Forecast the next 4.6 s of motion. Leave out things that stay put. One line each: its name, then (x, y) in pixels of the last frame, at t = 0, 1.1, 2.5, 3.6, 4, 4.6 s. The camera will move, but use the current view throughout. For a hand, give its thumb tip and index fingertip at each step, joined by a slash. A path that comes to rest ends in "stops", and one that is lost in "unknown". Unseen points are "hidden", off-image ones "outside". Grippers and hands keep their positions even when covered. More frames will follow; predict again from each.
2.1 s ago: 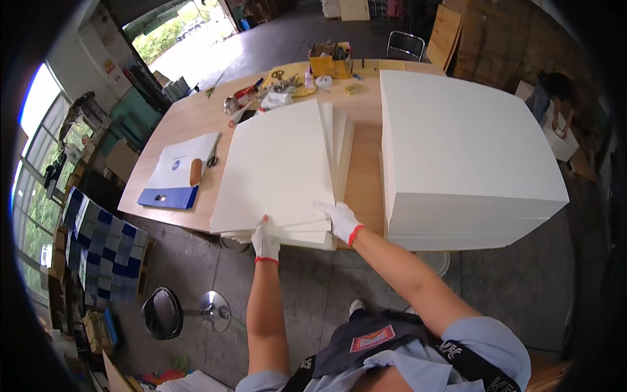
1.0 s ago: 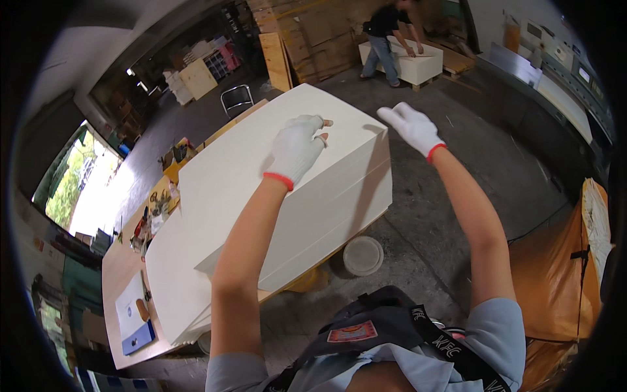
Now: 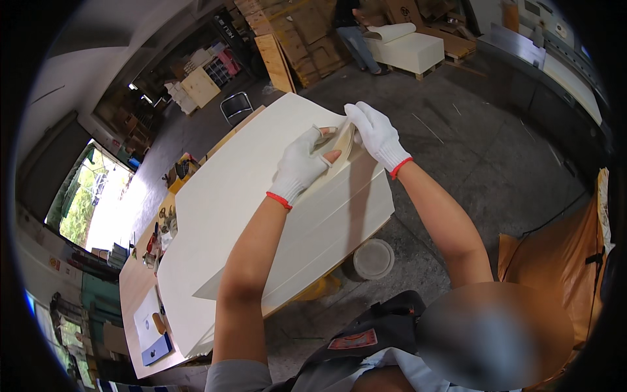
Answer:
left hand: (336, 152)/(329, 131) (331, 146)/(330, 132) (337, 150)/(336, 119) (333, 146)/(331, 128) (341, 154)/(334, 133) (340, 153)/(338, 135)
right hand: (349, 105)/(355, 125) (349, 108)/(357, 125) (356, 144)/(378, 144) (352, 111)/(355, 124) stops

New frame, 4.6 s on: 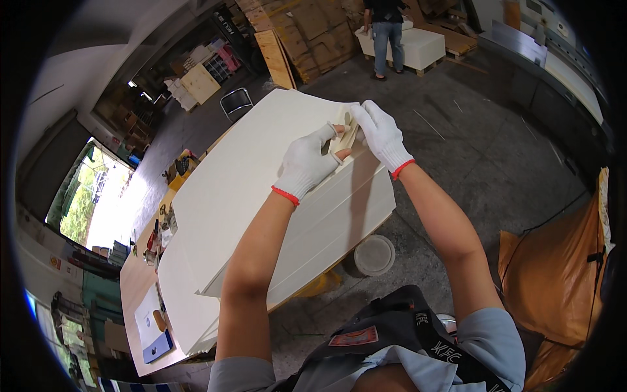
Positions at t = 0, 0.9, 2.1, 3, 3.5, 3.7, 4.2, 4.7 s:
left hand: (342, 148)/(339, 130) (340, 147)/(343, 130) (344, 155)/(353, 133) (336, 147)/(331, 128) (340, 151)/(333, 132) (337, 145)/(330, 126) (338, 146)/(338, 129) (346, 153)/(340, 133)
right hand: (355, 106)/(356, 118) (355, 104)/(355, 120) (374, 112)/(380, 122) (351, 110)/(352, 120) (358, 110)/(355, 118) stops

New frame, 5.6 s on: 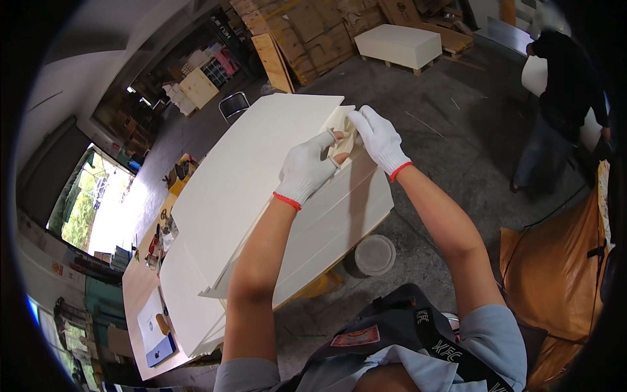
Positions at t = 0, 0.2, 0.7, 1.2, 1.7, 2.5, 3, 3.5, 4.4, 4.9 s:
batch of large white paper sheets: (242, 173) (241, 173) (241, 184) (279, 227) (227, 272) (191, 290) (181, 296) stops
left hand: (337, 151)/(339, 135) (340, 151)/(339, 130) (298, 228)/(296, 212) (239, 286)/(256, 272) (201, 344)/(200, 334) (208, 330)/(209, 325) (190, 308)/(169, 301) (316, 153)/(319, 137) (335, 156)/(327, 136) (327, 154)/(326, 137)
right hand: (354, 113)/(356, 121) (354, 112)/(359, 118) (301, 170)/(298, 164) (444, 149)/(429, 149) (319, 127)/(312, 122) (221, 302)/(231, 301) (301, 285)/(301, 281) (356, 141)/(379, 136) (347, 110)/(354, 127) (347, 111)/(355, 126)

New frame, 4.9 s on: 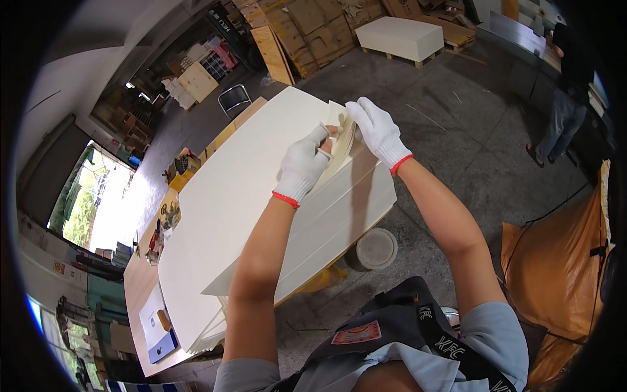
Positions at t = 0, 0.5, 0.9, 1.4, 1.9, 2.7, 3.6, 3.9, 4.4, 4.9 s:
left hand: (330, 147)/(328, 130) (330, 140)/(328, 123) (342, 151)/(332, 135) (338, 148)/(334, 131) (341, 153)/(337, 129) (337, 138)/(332, 121) (341, 147)/(339, 131) (336, 140)/(337, 126) (345, 147)/(340, 129) (341, 150)/(344, 132)
right hand: (350, 103)/(358, 119) (350, 103)/(357, 119) (350, 104)/(356, 120) (351, 105)/(357, 119) (353, 104)/(358, 120) (344, 120)/(356, 120) (354, 108)/(356, 118) stops

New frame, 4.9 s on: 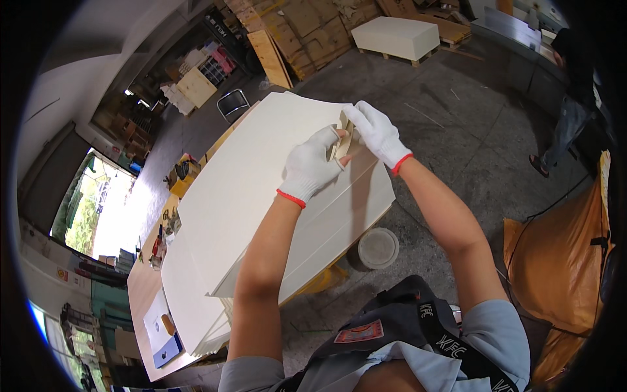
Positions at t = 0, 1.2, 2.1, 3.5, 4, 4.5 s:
right hand: (351, 105)/(355, 121) (358, 137)/(375, 138) (351, 111)/(349, 114) (353, 114)/(353, 117) (355, 114)/(355, 118) (354, 115)/(360, 122)

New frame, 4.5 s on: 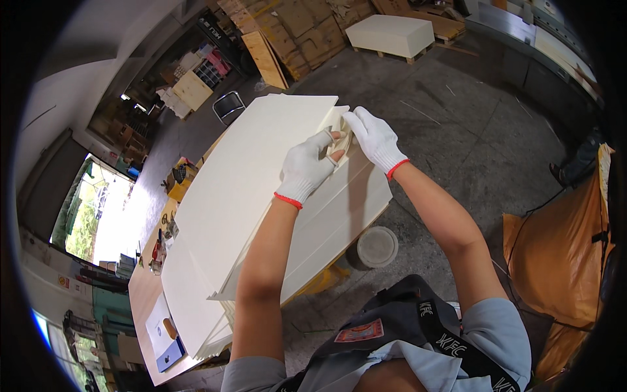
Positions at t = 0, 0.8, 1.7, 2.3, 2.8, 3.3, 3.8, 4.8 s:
batch of large white paper sheets: (243, 176) (227, 205) (146, 308) (183, 302) (185, 294) stops
left hand: (337, 152)/(336, 135) (273, 268)/(284, 258) (180, 363)/(177, 348) (213, 331)/(214, 326) (198, 338)/(184, 331) (309, 165)/(310, 150) (323, 154)/(321, 139) (333, 155)/(325, 137)
right hand: (346, 116)/(352, 123) (294, 178)/(287, 177) (209, 277)/(193, 265) (219, 299)/(229, 296) (292, 315)/(295, 318) (357, 128)/(382, 125) (326, 123)/(345, 122) (341, 112)/(348, 124)

